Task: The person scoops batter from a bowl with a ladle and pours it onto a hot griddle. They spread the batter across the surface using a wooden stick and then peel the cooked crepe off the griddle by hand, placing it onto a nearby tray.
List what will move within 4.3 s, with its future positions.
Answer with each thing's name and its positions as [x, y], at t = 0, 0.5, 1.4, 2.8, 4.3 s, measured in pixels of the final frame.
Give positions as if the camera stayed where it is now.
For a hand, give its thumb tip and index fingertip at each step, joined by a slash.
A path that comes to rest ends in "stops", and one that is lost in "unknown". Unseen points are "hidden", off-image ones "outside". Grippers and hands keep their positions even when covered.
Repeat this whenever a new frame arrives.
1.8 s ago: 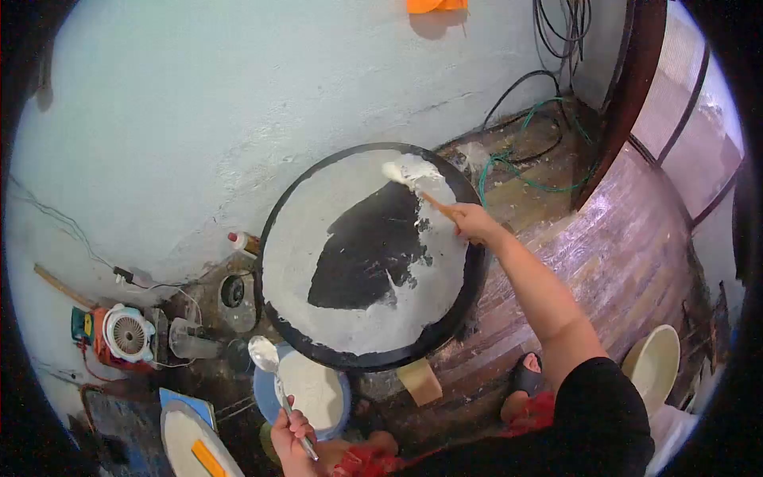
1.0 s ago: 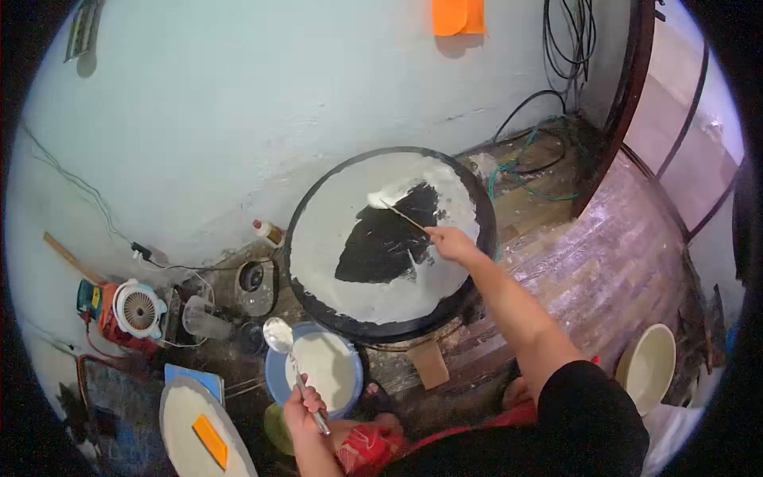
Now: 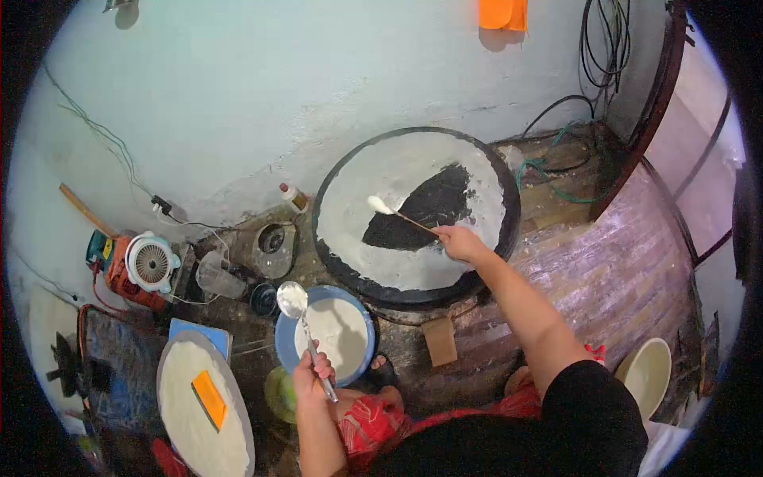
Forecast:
wooden spreading stick: [423, 228] [406, 264] [435, 235] [482, 218] [430, 259]
right hand: [444, 236]/[437, 232] [438, 283]/[423, 269] [466, 262]/[456, 247] [496, 228]/[491, 221] [456, 290]/[451, 269]

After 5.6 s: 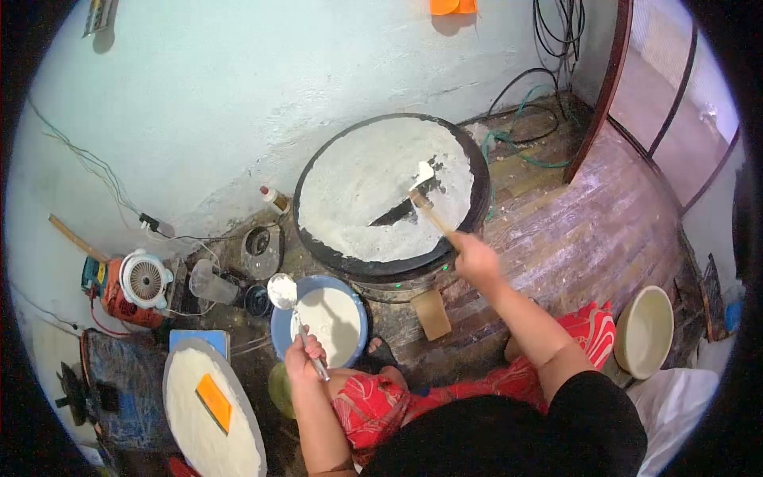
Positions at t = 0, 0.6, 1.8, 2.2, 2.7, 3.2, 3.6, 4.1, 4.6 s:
wooden spreading stick: [440, 227] [487, 192] [449, 244] [446, 242] [479, 229] [473, 242] [453, 258] [456, 262] [440, 264]
metal ladle: [300, 326] [301, 324] [301, 327] [302, 327] [301, 327] [302, 327] [305, 328] [312, 317] [374, 278]
left hand: [297, 334]/[308, 327] [299, 333]/[310, 326] [298, 337]/[308, 331] [299, 336]/[308, 331] [298, 337]/[310, 332] [298, 336]/[311, 331] [301, 336]/[310, 331] [310, 335]/[318, 331] [382, 294]/[386, 289]
right hand: [469, 251]/[460, 233] [497, 206]/[493, 198] [473, 256]/[465, 243] [469, 275]/[458, 254] [496, 264]/[493, 242] [495, 258]/[490, 249] [478, 275]/[471, 263] [470, 279]/[465, 269] [453, 288]/[449, 274]

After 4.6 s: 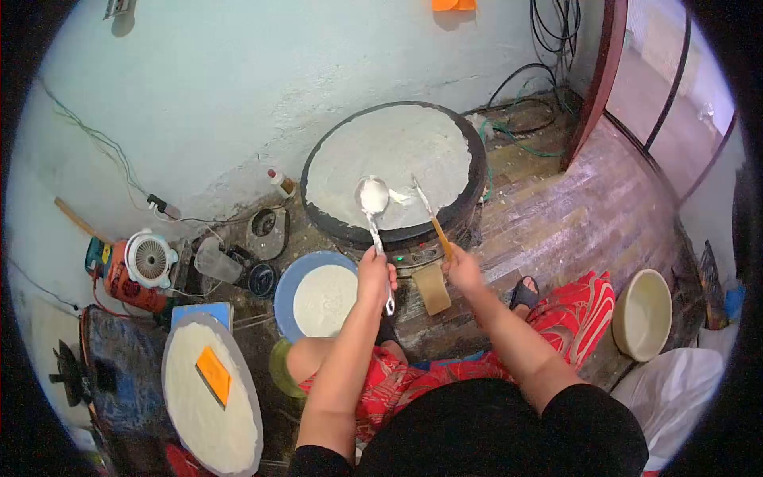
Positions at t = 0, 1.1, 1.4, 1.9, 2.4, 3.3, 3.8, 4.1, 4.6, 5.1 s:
wooden spreading stick: [440, 234] [451, 239] [443, 225] [456, 225] [460, 204] [463, 171] [473, 175] [405, 202] [366, 203] [384, 198]
metal ladle: [378, 243] [284, 328] [300, 333] [318, 326] [315, 317] stops
left hand: [385, 254]/[389, 250] [283, 332]/[292, 329] [297, 339]/[303, 338] [308, 341]/[313, 335] [265, 268]/[269, 264] [333, 221]/[339, 218] [337, 221]/[343, 219] stops
right hand: [453, 257]/[448, 244] [460, 260]/[460, 237] [461, 251]/[455, 234] [460, 258]/[471, 226] [472, 239]/[475, 211] [476, 190]/[471, 183] [486, 197]/[483, 188] [435, 220]/[426, 215] [385, 222]/[382, 210] [398, 214]/[391, 208]

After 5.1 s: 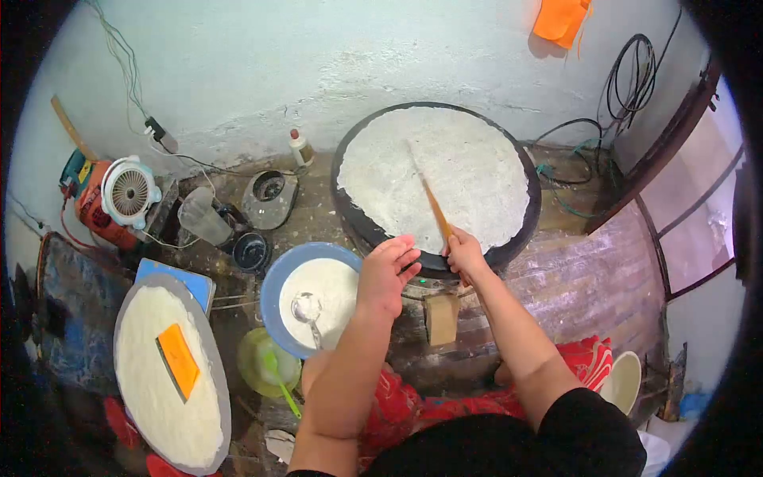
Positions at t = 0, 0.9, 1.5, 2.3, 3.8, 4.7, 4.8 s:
wooden spreading stick: [439, 216] [425, 182] [437, 173] [446, 174] [463, 196] [464, 204] [453, 215]
left hand: [404, 244]/[409, 238] [404, 241]/[411, 237] [407, 240]/[416, 238] [418, 238]/[425, 235] [417, 237]/[423, 235] stops
right hand: [451, 240]/[442, 230] [437, 206]/[434, 203] [453, 190]/[442, 183] [457, 190]/[446, 187] [479, 220]/[473, 217] [486, 238]/[481, 223] [483, 243]/[478, 230]

